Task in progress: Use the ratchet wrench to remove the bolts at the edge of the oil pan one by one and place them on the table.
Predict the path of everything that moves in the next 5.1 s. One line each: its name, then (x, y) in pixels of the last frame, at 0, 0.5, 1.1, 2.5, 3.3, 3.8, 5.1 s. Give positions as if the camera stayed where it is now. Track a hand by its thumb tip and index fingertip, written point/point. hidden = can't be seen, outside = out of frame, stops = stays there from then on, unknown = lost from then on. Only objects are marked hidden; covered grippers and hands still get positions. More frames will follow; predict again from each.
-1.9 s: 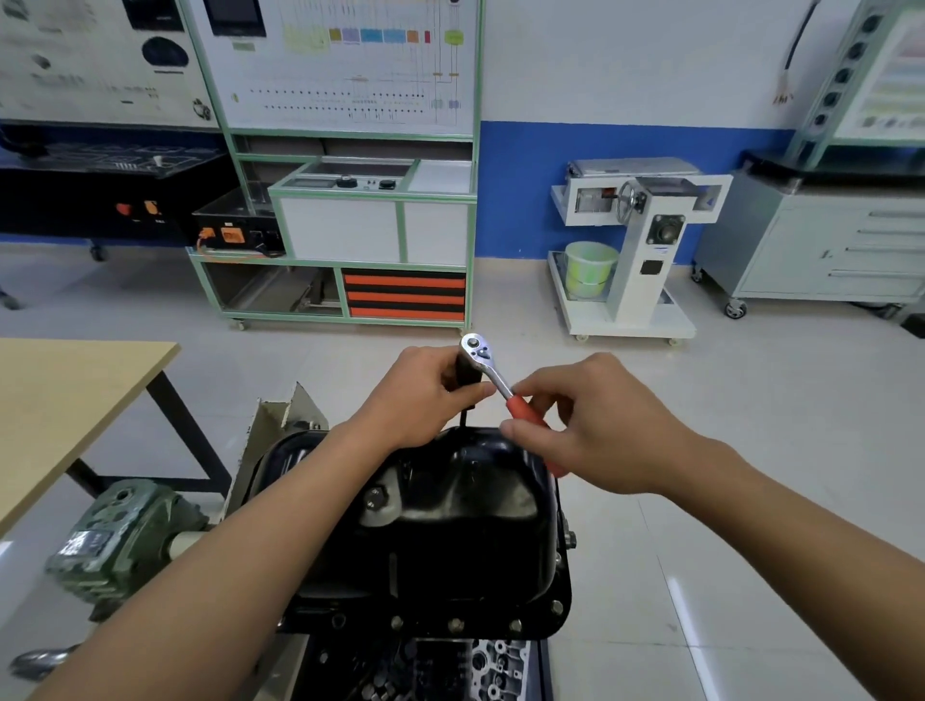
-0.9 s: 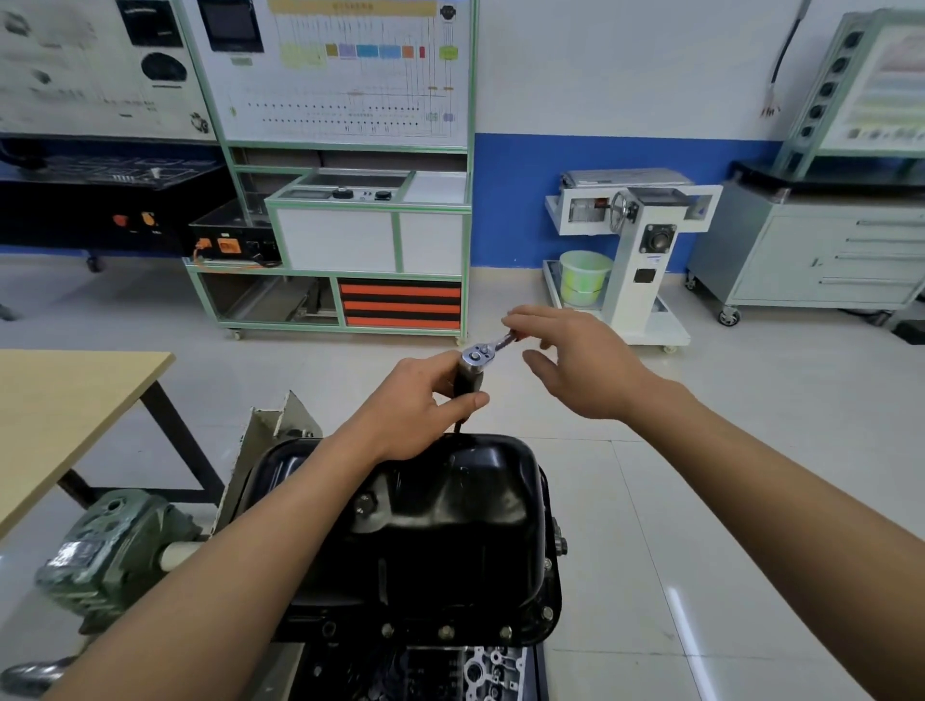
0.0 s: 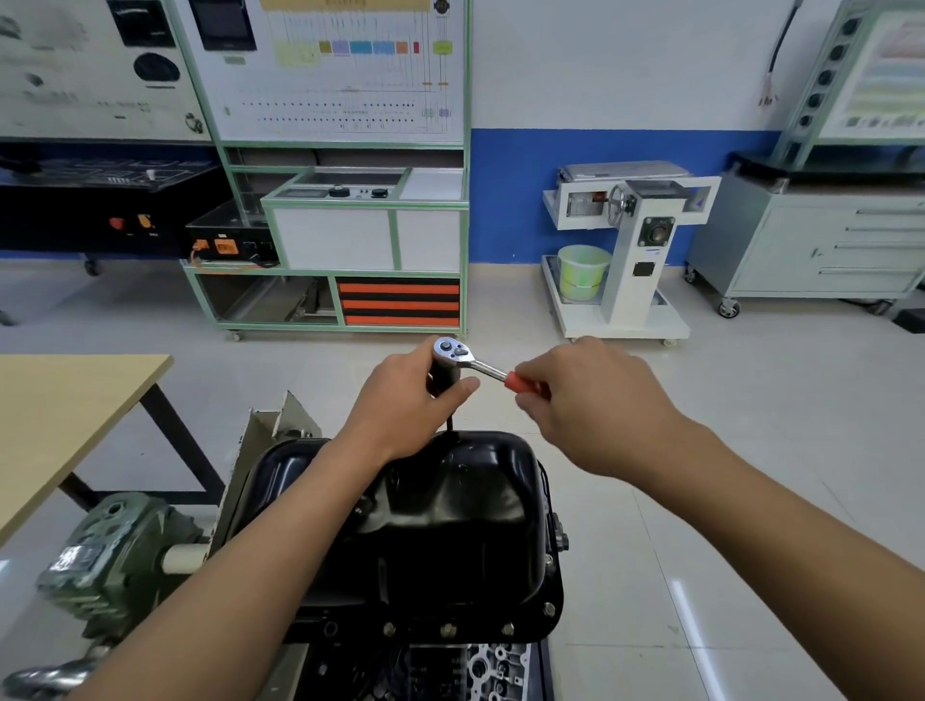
left hand: (474, 377)/(460, 376) (480, 395)/(478, 381) (480, 387)/(451, 375) (480, 394)/(483, 377) (481, 408)/(480, 389) (474, 398)/(472, 384) (478, 396)/(477, 377)
right hand: (509, 376)/(531, 402) (543, 347)/(503, 317) (485, 412)/(543, 427) (499, 410)/(537, 416) (522, 361)/(521, 357) (523, 343)/(533, 357) (508, 340)/(464, 314)

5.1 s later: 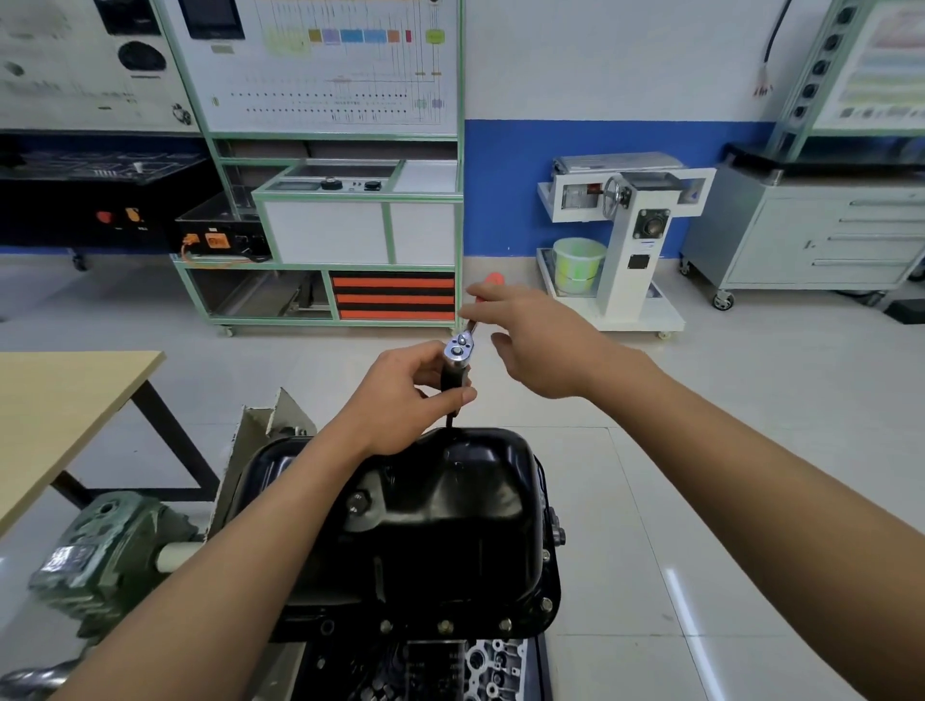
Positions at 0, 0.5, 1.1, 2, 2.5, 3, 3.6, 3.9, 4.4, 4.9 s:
red-handled ratchet wrench with socket extension: (460, 348) (464, 366) (462, 358) (466, 374) (460, 368) (450, 352) (450, 370) (463, 359) (452, 352) (461, 378)
left hand: (474, 392)/(473, 374) (472, 384)/(460, 363) (464, 390)/(474, 376) (459, 401)/(471, 376) (471, 390)/(474, 370) (465, 391)/(464, 378) (449, 398)/(455, 381) (469, 392)/(481, 368) (470, 399)/(467, 380) (462, 406)/(468, 389)
right hand: (503, 335)/(459, 309) (479, 389)/(508, 402) (505, 351)/(498, 358) (450, 390)/(505, 405) (478, 376)/(493, 386) (494, 350)/(435, 327) (444, 388)/(479, 404) (486, 351)/(498, 364) (505, 342)/(448, 322) (454, 398)/(494, 413)

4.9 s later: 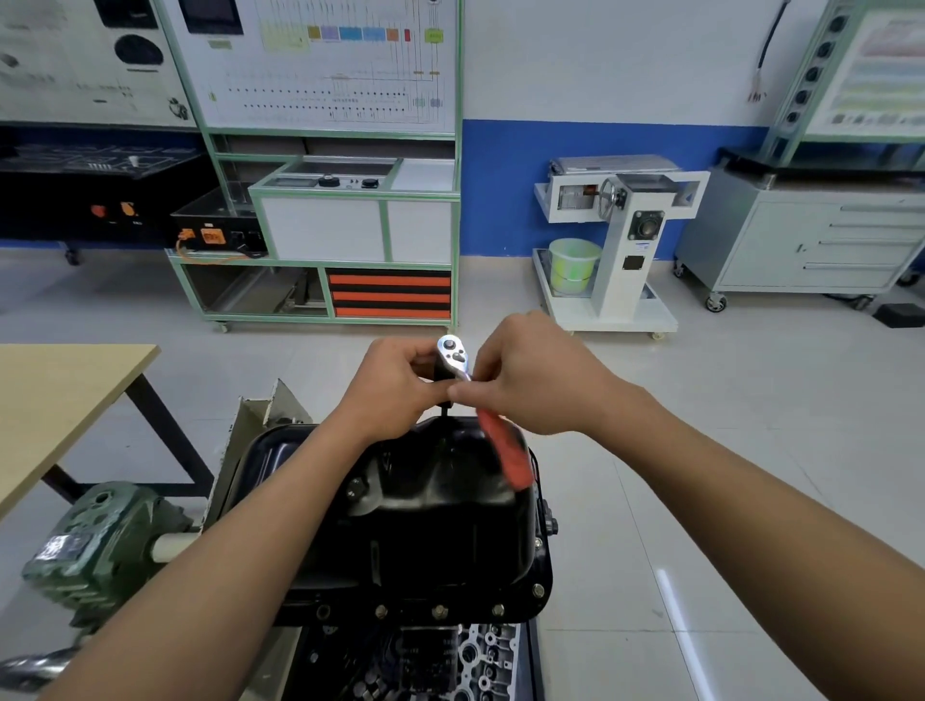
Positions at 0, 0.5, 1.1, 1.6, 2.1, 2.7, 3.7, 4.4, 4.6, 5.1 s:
red-handled ratchet wrench with socket extension: (458, 367) (447, 362) (449, 346) (459, 362) (450, 364) (463, 347) (472, 369) (476, 346) (481, 360) (452, 370)
right hand: (451, 385)/(490, 400) (451, 375)/(462, 384) (488, 331)/(445, 326) (452, 381)/(479, 386) (454, 380)/(443, 366) (515, 329)/(492, 317) (513, 413)/(519, 403) (529, 354)/(523, 343) (520, 379)/(535, 390) (427, 416)/(485, 434)

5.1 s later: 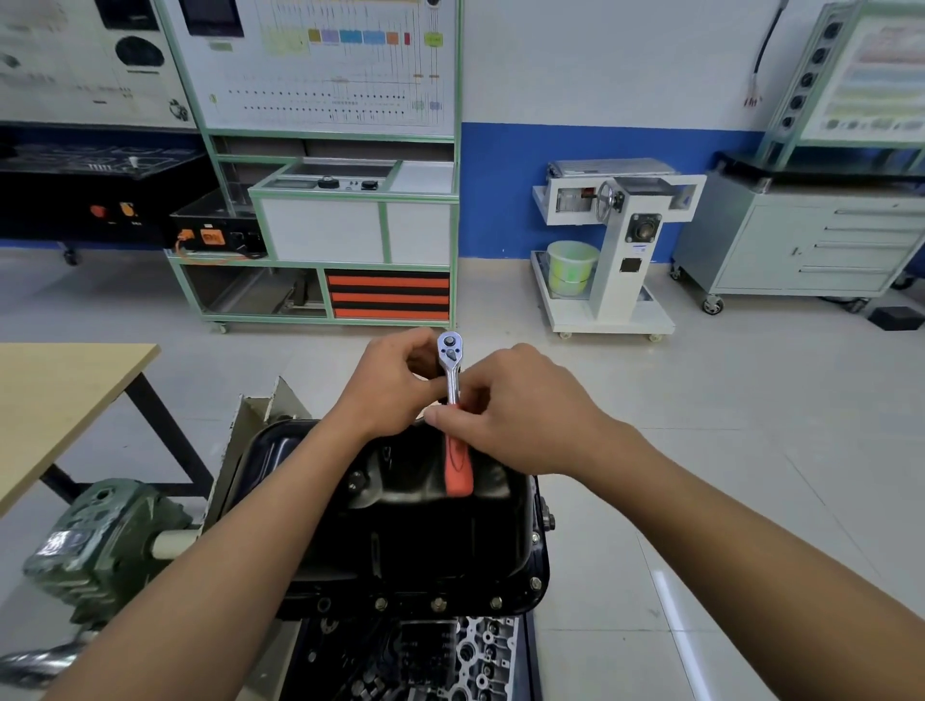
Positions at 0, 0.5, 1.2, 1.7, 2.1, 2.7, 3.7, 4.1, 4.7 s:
red-handled ratchet wrench with socket extension: (451, 366) (464, 356) (473, 354) (459, 374) (459, 355) (472, 345) (453, 349) (450, 344) (459, 365)
left hand: (453, 385)/(456, 371) (468, 380)/(477, 364) (468, 376)/(465, 361) (465, 383)/(468, 368) (464, 389)/(470, 376) (460, 383)/(466, 362) (463, 393)/(468, 367) (454, 381)/(459, 356) (469, 396)/(457, 373)
right hand: (427, 409)/(483, 427) (512, 344)/(508, 348) (500, 374)/(511, 385) (451, 423)/(473, 423) (507, 339)/(476, 337) (491, 348)/(489, 333) (507, 350)/(447, 341) (482, 348)/(464, 337) (473, 378)/(446, 358)

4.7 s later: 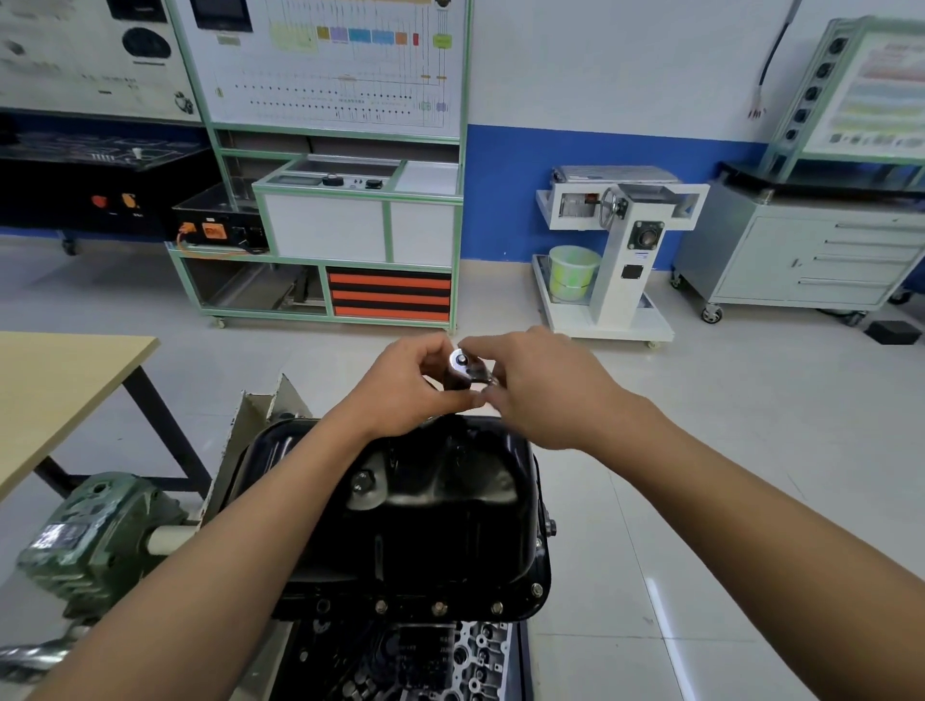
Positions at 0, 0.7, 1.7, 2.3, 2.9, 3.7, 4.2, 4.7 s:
red-handled ratchet wrench with socket extension: (468, 369) (477, 364) (478, 362) (466, 357) (473, 363) (500, 336) (509, 330) (528, 321)
left hand: (477, 400)/(465, 377) (463, 403)/(480, 384) (473, 406)/(473, 385) (468, 401)/(471, 388) (474, 403)/(476, 395) (440, 424)/(456, 414) (444, 438)/(454, 439) (423, 411)/(439, 410)
right hand: (483, 382)/(456, 361) (502, 365)/(452, 354) (478, 362)/(470, 354) (486, 364)/(457, 356) (471, 372)/(492, 371) (513, 337)/(488, 327) (530, 327)/(506, 310) (557, 319)/(531, 305)

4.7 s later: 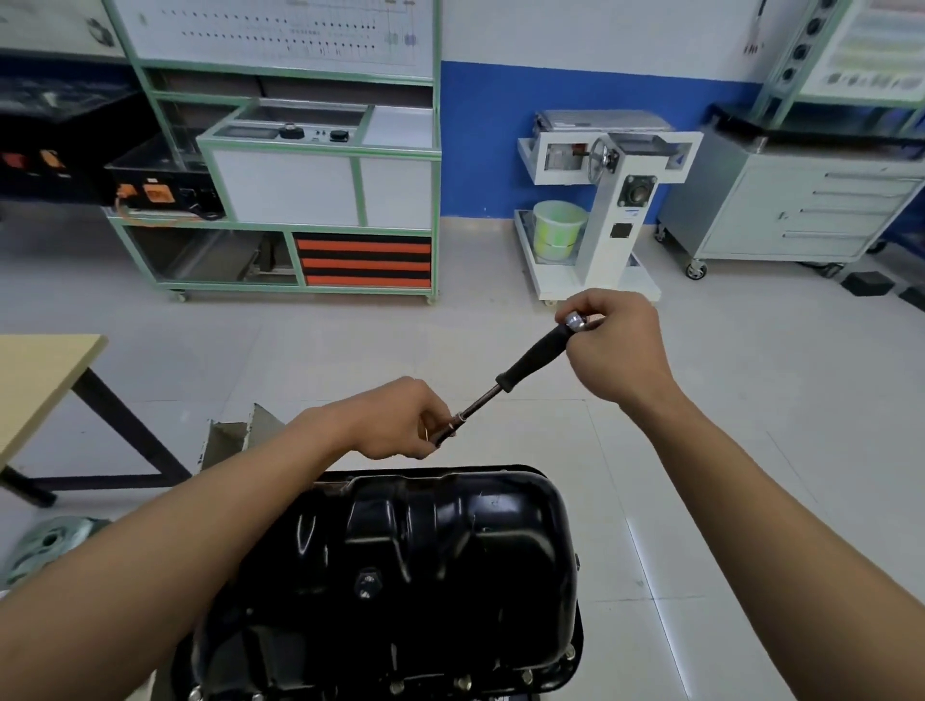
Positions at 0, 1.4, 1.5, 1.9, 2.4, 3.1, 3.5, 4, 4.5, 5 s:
red-handled ratchet wrench with socket extension: (549, 345) outside outside outside (363, 300) (568, 367) (545, 364) (546, 395) (556, 394) (536, 383)
left hand: (424, 445)/(442, 442) outside outside outside (368, 357)/(377, 323) (558, 411)/(568, 387) (541, 407)/(551, 389) (540, 422)/(524, 415) (547, 420)/(552, 401) (560, 425)/(555, 413)
right hand: (583, 340)/(554, 328) outside outside outside (383, 318)/(325, 297) (568, 369)/(575, 366) (533, 366)/(556, 365) (518, 391)/(571, 400) (614, 439)/(610, 424) (588, 359)/(539, 330)

